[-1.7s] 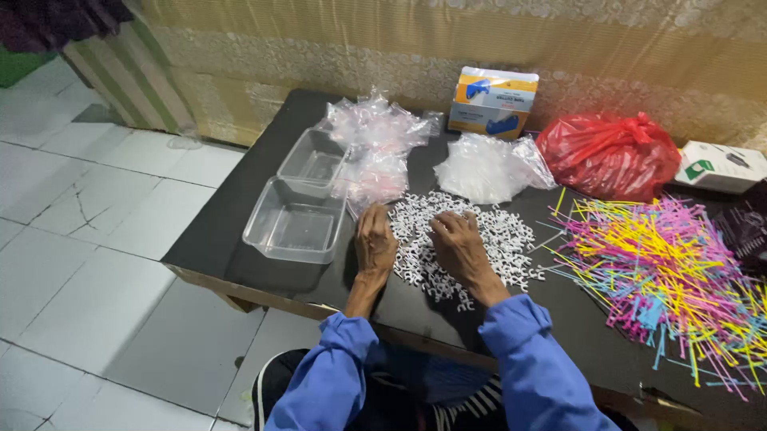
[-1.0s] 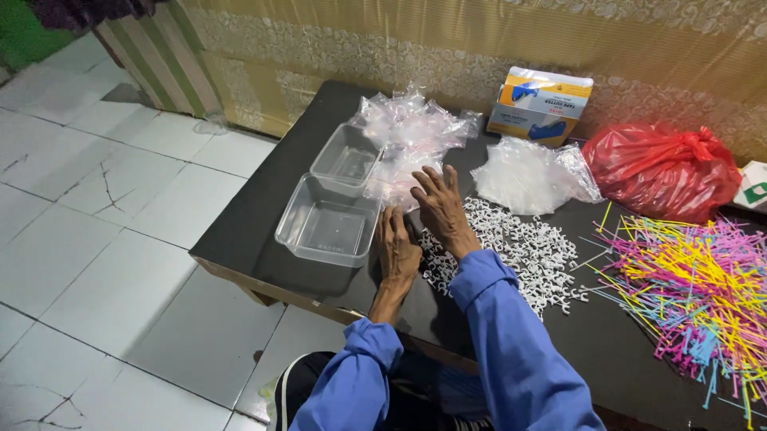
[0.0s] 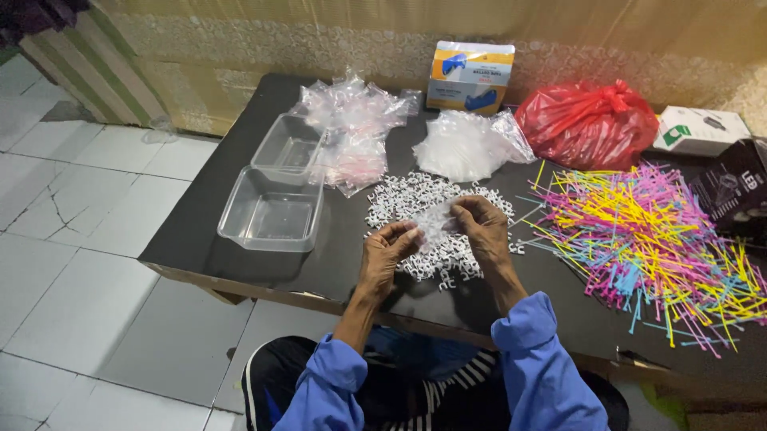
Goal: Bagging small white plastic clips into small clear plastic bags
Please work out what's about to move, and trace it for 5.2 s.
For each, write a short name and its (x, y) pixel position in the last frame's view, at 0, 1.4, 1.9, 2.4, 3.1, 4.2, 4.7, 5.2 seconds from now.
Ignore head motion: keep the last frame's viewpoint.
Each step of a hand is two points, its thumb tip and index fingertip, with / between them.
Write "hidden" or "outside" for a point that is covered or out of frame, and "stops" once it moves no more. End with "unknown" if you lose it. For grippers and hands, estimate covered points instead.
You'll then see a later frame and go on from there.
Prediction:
small clear plastic bag with red zip line: (434, 223) (445, 236) (449, 237) (451, 260) (448, 258) (426, 248) (421, 242) (431, 247)
left hand: (417, 231)/(415, 226) (441, 241)/(443, 239) (438, 242)/(445, 229) (441, 269)/(445, 264) (440, 256)/(435, 256) (415, 243)/(418, 242) (413, 241)/(414, 240) (428, 243)/(424, 238)
right hand: (451, 206)/(452, 203) (461, 246)/(467, 236) (463, 255)/(453, 252) (454, 275)/(455, 265) (446, 281)/(466, 207) (476, 262)/(477, 239) (470, 268)/(460, 243) (469, 253)/(463, 242)

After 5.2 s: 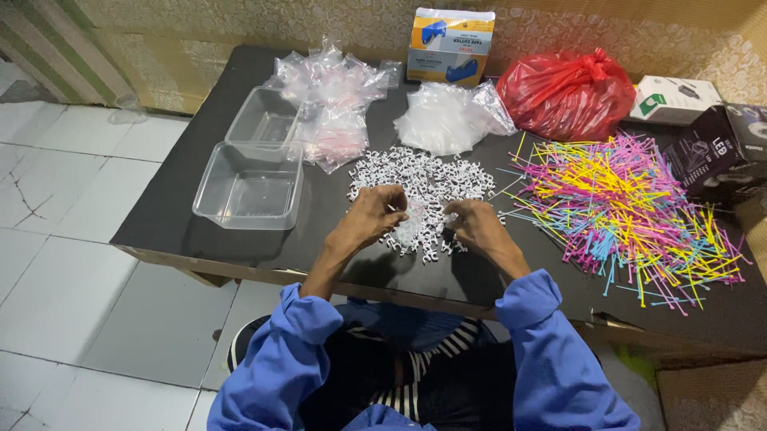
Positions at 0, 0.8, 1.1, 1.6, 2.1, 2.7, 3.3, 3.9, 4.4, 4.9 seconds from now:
small clear plastic bag with red zip line: (411, 223) (420, 223) (420, 223) (421, 222) (416, 224) (408, 215) (401, 211) (405, 211) (414, 207) (414, 210)
left hand: (409, 219)/(404, 214) (418, 220)/(415, 206) (420, 218)/(419, 198) (417, 218)/(421, 202) (415, 217)/(416, 205) (401, 211)/(402, 200) (397, 207)/(395, 200) (402, 206)/(400, 198) (414, 208)/(414, 192) (414, 207)/(416, 183)
right hand: (450, 228)/(444, 217) (424, 207)/(419, 197) (426, 205)/(419, 196) (423, 206)/(418, 192) (423, 204)/(417, 191) (440, 213)/(434, 199) (438, 228)/(433, 221) (448, 222)/(440, 218) (426, 190)/(419, 180) (419, 194)/(411, 182)

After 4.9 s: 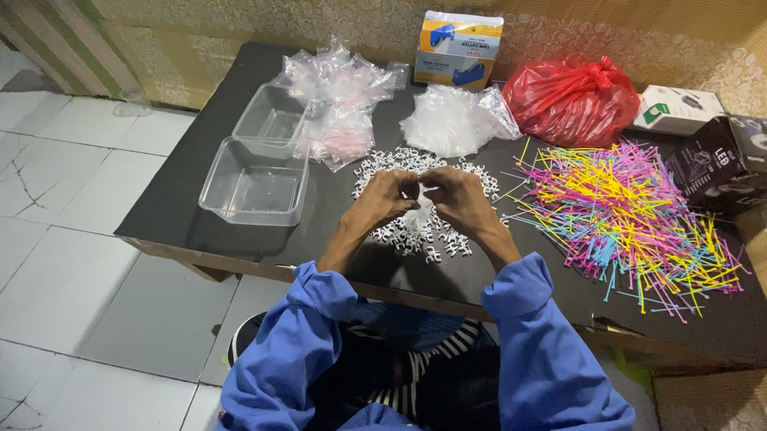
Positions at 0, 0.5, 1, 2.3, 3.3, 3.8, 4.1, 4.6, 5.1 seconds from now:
small clear plastic bag with red zip line: (419, 210) (409, 204) (411, 203) (417, 209) (409, 194) (403, 196) (409, 199) (414, 199) (406, 195)
left hand: (420, 206)/(422, 182) (406, 199)/(404, 193) (407, 203)/(405, 196) (414, 205)/(418, 195) (404, 189)/(403, 183) (396, 192)/(397, 185) (405, 199)/(404, 192) (410, 197)/(408, 187) (400, 192)/(402, 187)
right hand: (425, 193)/(418, 181) (443, 230)/(436, 214) (454, 229)/(446, 221) (424, 194)/(417, 187) (445, 232)/(440, 214) (447, 228)/(439, 220) (443, 197)/(439, 190) (439, 185)/(428, 175) (441, 221)/(438, 218)

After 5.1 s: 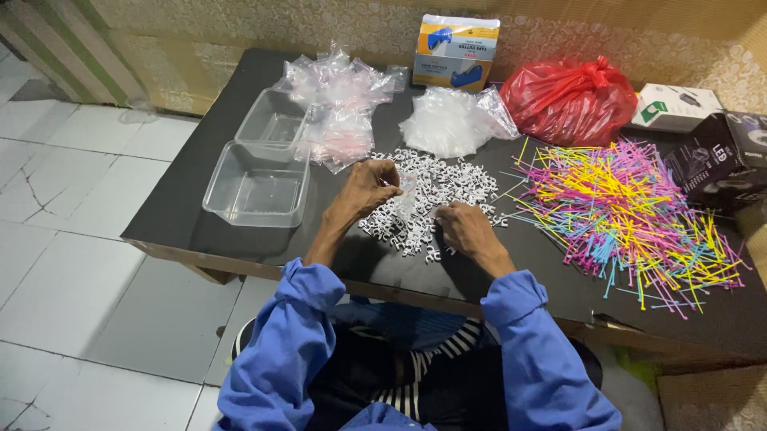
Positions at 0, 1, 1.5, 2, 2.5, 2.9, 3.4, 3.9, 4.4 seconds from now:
small clear plastic bag with red zip line: (405, 196) (410, 194) (400, 183) (397, 179) (398, 180) (391, 179) (307, 169) (240, 177) (262, 186)
left hand: (400, 194)/(401, 188) (404, 190)/(400, 185) (400, 202)/(392, 191) (396, 194)/(385, 188) (394, 193)/(385, 189) (388, 198)/(383, 195) (298, 173)/(294, 177) (276, 213)/(271, 206) (268, 208)/(263, 204)
right hand: (441, 222)/(438, 219) (405, 216)/(417, 195) (410, 195)/(409, 187) (405, 191)/(402, 187) (402, 193)/(398, 192) (397, 200)/(402, 188) (315, 165)/(318, 153) (257, 173)/(254, 163) (279, 191)/(276, 185)

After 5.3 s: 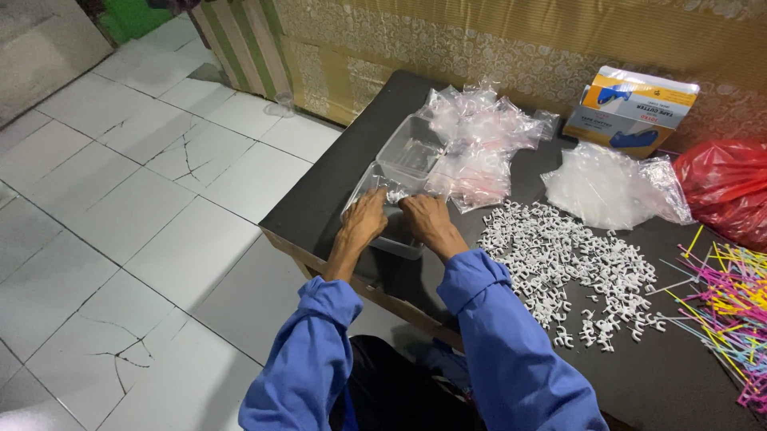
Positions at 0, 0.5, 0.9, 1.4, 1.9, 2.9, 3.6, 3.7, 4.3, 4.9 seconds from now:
small clear plastic bag: hidden hidden hidden hidden hidden hidden hidden (598, 208) (601, 206) (621, 231)
left hand: (381, 213)/(386, 194) (388, 221)/(390, 196) (385, 215)/(391, 192) (478, 207)/(488, 198) (558, 239)/(578, 213) (582, 230)/(602, 215) (616, 212)/(597, 180) (616, 189)/(583, 177) (591, 192)/(589, 189) (605, 194)/(580, 190)
right hand: (410, 211)/(408, 215) (406, 211)/(410, 204) (401, 200)/(401, 194) (504, 197)/(507, 188) (602, 215)/(606, 209) (611, 222)/(612, 218) (609, 210)/(615, 195) (604, 214)/(602, 201) (614, 215)/(622, 199) (680, 233)/(674, 222)

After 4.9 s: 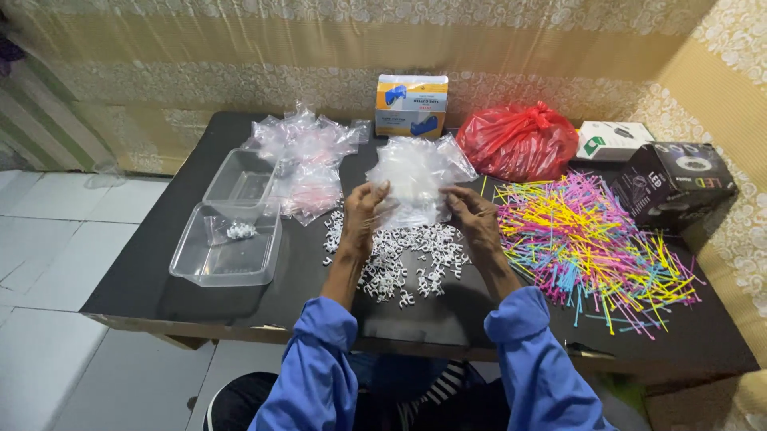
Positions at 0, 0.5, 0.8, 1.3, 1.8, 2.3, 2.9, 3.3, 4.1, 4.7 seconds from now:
small clear plastic bag: (415, 206) (438, 218) (444, 236) (444, 242) (444, 239) (446, 242) (458, 245) (459, 252) (489, 252) (488, 250)
left hand: (387, 181)/(379, 183) (414, 211)/(385, 189) (448, 218)/(442, 213) (427, 234)/(432, 234) (433, 229)/(432, 232) (437, 237)/(438, 238) (441, 241)/(445, 239) (447, 250)/(453, 251) (473, 242)/(474, 246) (472, 237)/(475, 240)
right hand: (452, 194)/(447, 187) (464, 209)/(468, 208) (448, 226)/(451, 221) (462, 244)/(456, 230) (452, 255)/(441, 245) (462, 258)/(451, 250) (466, 265)/(462, 258) (474, 270)/(462, 249) (555, 270)/(545, 262) (545, 276)/(535, 266)

